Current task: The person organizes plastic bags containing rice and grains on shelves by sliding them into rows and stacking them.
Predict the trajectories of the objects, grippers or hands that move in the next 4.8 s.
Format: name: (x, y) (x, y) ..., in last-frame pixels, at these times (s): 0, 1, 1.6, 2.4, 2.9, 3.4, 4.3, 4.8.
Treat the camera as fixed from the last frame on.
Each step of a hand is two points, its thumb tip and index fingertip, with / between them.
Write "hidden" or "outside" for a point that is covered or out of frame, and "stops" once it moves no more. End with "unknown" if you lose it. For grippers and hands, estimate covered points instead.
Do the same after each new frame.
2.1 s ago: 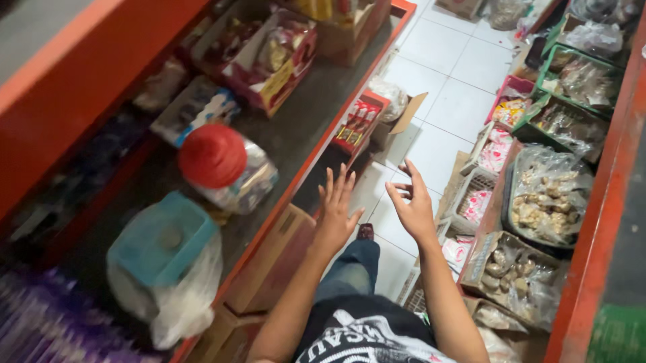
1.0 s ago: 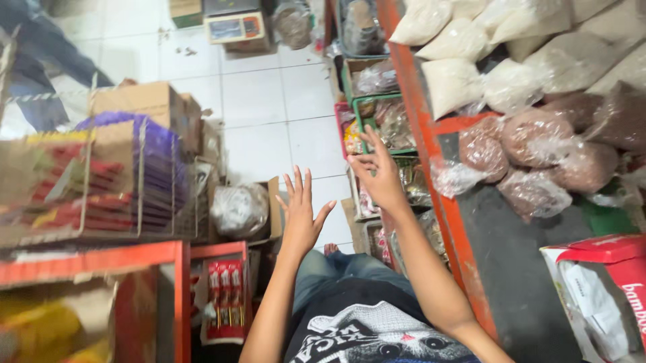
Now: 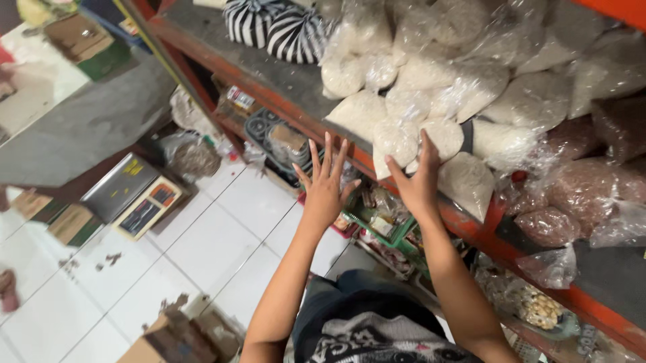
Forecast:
clear bag of white rice: (343, 76) (343, 76) (341, 73) (288, 81) (290, 71) (283, 76) (274, 55) (279, 66)
clear bag of white rice: (358, 113) (358, 113) (358, 113) (358, 113) (358, 113) (358, 113) (358, 113) (364, 133)
clear bag of white rice: (394, 144) (387, 157) (364, 142) stops
left hand: (360, 183)/(346, 142) (321, 116)/(315, 71) (338, 68)/(346, 68) (289, 60)/(295, 64) (279, 84)/(295, 55) (269, 90)/(289, 55) (264, 66)/(277, 33) (290, 48)/(296, 39)
right hand: (388, 159)/(424, 129) (379, 154)/(412, 150) (358, 130)/(394, 111) (297, 81)/(312, 84) (276, 85)/(316, 67) (280, 91)/(308, 77) (279, 63)/(299, 52) (368, 114)/(389, 113)

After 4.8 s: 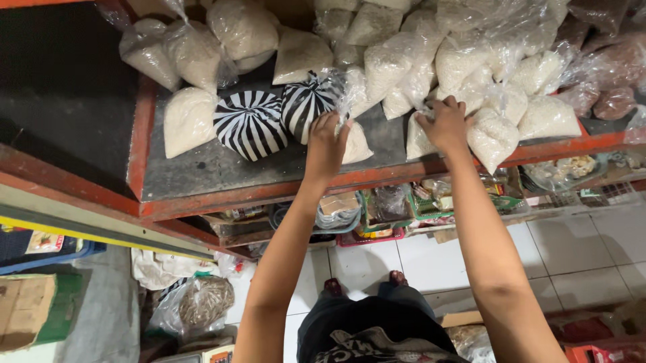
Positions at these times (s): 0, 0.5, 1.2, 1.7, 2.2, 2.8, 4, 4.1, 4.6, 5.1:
clear bag of white rice: (350, 143) (343, 137) (335, 144) (333, 144) (345, 144) (331, 150) (319, 147) stops
clear bag of white rice: (424, 136) (426, 135) (396, 134) (391, 139) (385, 147) (376, 141) (375, 135) stops
clear bag of white rice: (492, 138) (492, 138) (492, 138) (492, 138) (492, 138) (492, 138) (480, 130) (478, 129) (419, 132) (432, 138)
left hand: (350, 122)/(342, 111) (334, 118)/(335, 115) (332, 125)/(326, 123) (328, 126)/(324, 126) (336, 121)/(332, 123) (318, 123)/(318, 125) (404, 148)/(399, 106) (409, 150)/(410, 112) (397, 164)/(395, 125) (399, 163)/(390, 126)
right hand: (418, 120)/(429, 106) (429, 109)/(442, 112) (391, 129)/(395, 118) (396, 108)/(400, 111) (383, 150)/(389, 127) (378, 130)/(384, 117) (470, 130)/(520, 112) (468, 133)/(502, 116) (422, 149)/(429, 113) (430, 144)/(453, 121)

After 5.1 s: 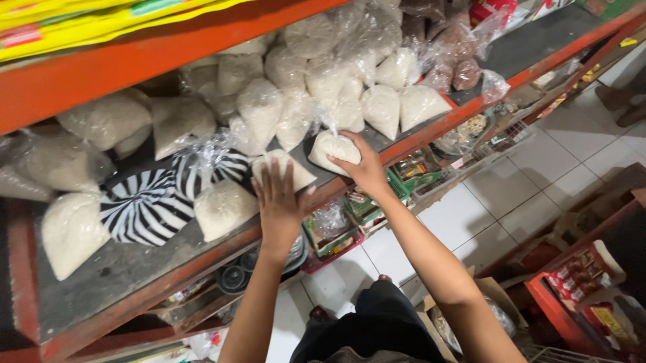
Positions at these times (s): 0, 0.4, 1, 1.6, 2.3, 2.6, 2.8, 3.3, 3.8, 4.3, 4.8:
clear bag of white rice: (334, 151) (362, 154) (308, 156) (281, 172) stops
small bag of red rice: (465, 74) (465, 74) (465, 74) (465, 74) (449, 66) (448, 67) (476, 60) (493, 45) (520, 13) stops
large bag of red rice: (452, 43) (452, 43) (452, 43) (452, 43) (452, 43) (452, 43) (452, 43) (473, 22) (506, 37) (502, 38) (534, 21)
left hand: (312, 188)/(288, 160) (378, 158)/(360, 138) (341, 121)/(321, 102) (426, 117)/(407, 93) (461, 77)/(445, 54) (463, 76)/(445, 55) (466, 76)/(447, 55) (475, 33)/(467, 7) (494, 28)/(491, 21) (503, 57)/(474, 43) (515, 43)/(495, 37)
right hand: (331, 160)/(340, 133) (376, 167)/(382, 103) (396, 143)/(391, 109) (467, 67)/(471, 54) (456, 71)/(454, 65) (456, 63)/(452, 69) (481, 49)/(474, 53) (483, 37)/(486, 21) (497, 49)/(486, 24) (493, 41)/(489, 33) (508, 17)/outside

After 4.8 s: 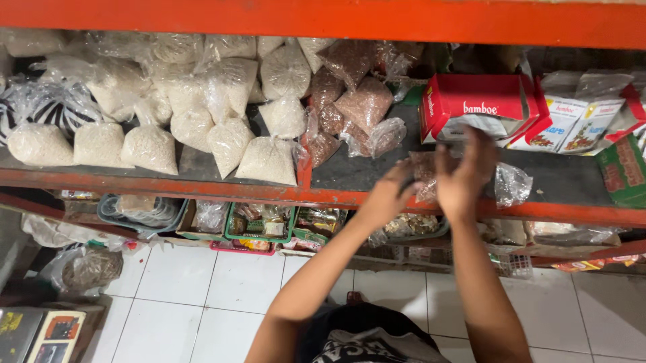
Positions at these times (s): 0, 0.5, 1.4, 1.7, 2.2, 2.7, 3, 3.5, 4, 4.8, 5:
large bag of red rice: (429, 175) (458, 174) stops
large bag of red rice: (364, 104) (365, 99) (386, 165) (422, 159) (423, 163) (432, 162) stops
small bag of red rice: (320, 148) (320, 148) (320, 148) (320, 148) (320, 148) (319, 149) (316, 156) (296, 176) (311, 174) (304, 182) (302, 180)
small bag of red rice: (357, 136) (357, 136) (357, 136) (357, 136) (357, 136) (357, 136) (357, 136) (357, 136) (377, 149) (380, 172) (373, 173)
left hand: (421, 186)/(416, 163) (317, 174)/(310, 157) (386, 160)/(376, 140) (425, 151)/(427, 137) (302, 170)/(302, 160) (284, 181)/(282, 165) (298, 175)/(290, 156) (302, 186)/(284, 161) (311, 164)/(296, 144) (309, 179)/(293, 153) (310, 176)/(288, 151)
right hand: (439, 150)/(462, 132) (354, 129)/(348, 99) (379, 194)/(398, 153) (405, 185)/(433, 154) (399, 170)/(424, 142) (320, 143)/(326, 136) (317, 148)/(321, 136) (303, 167)/(303, 164) (375, 165)/(370, 142) (402, 186)/(376, 174) (360, 146)/(359, 131)

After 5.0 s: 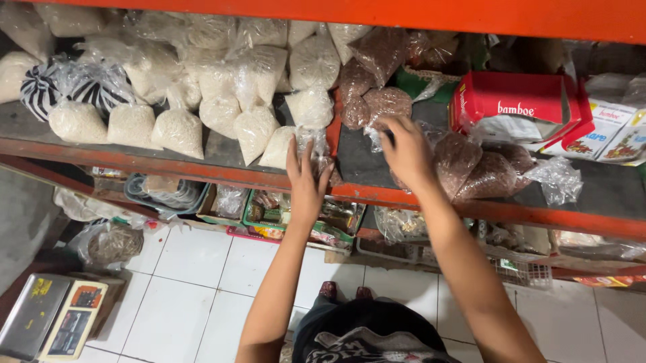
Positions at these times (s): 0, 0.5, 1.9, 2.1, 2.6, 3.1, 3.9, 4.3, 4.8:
medium bag of red rice: (388, 105) (388, 105) (388, 105) (388, 105) (388, 105) (388, 105) (385, 119) (394, 108) (394, 108)
small bag of red rice: (355, 113) (352, 147) (349, 152) stops
large bag of red rice: (380, 53) (380, 53) (384, 87) (392, 99) (386, 105) (373, 136) (294, 184) (302, 182) (305, 182)
medium bag of red rice: (355, 80) (355, 80) (355, 80) (355, 80) (355, 80) (355, 80) (355, 80) (351, 80) (341, 114)
left hand: (331, 166)/(310, 139) (325, 164)/(294, 133) (341, 157)/(328, 126) (344, 156)/(331, 127) (335, 149)/(327, 123) (334, 148)/(315, 117) (305, 195)/(278, 159) (313, 193)/(288, 159) (315, 193)/(292, 159)
right hand: (383, 139)/(383, 124) (359, 155)/(355, 151) (385, 116)/(382, 121) (383, 115)/(410, 116) (383, 108)/(393, 105) (384, 138)/(388, 123) (378, 134)/(400, 128) (339, 95)/(363, 60) (350, 127)/(335, 101)

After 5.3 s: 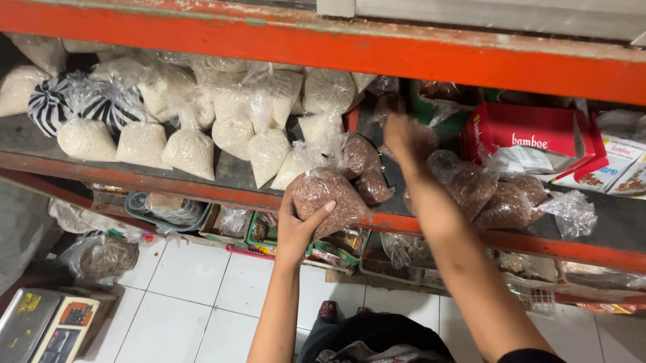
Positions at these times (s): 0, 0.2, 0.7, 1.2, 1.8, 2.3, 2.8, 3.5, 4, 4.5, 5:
large bag of red rice: (328, 201) (330, 198) (328, 202) (332, 213) (372, 178) (375, 113) (381, 105) (385, 110) stops
medium bag of red rice: (358, 154) (358, 154) (358, 154) (358, 154) (358, 154) (358, 154) (358, 154) (358, 154) (358, 155) (356, 152) (383, 147)
small bag of red rice: (389, 107) (383, 114) (373, 128) (401, 177) stops
left hand: (332, 206)/(310, 174) (334, 202)/(310, 170) (328, 206)/(307, 176) (334, 215)/(311, 184) (357, 196)/(338, 159) (365, 170)/(346, 136) (363, 172)/(346, 138) (362, 175)/(339, 139) (334, 188)/(324, 162) (323, 194)/(313, 173) (337, 191)/(325, 165)
right hand: (383, 121)/(385, 111) (388, 122)/(385, 119) (360, 128)/(375, 123) (408, 168)/(420, 133) (367, 195)/(374, 160) (372, 121)/(382, 96) (386, 106)/(391, 83) (382, 178)/(383, 155) (347, 180)/(347, 146) (359, 150)/(362, 138) (408, 140)/(411, 128)

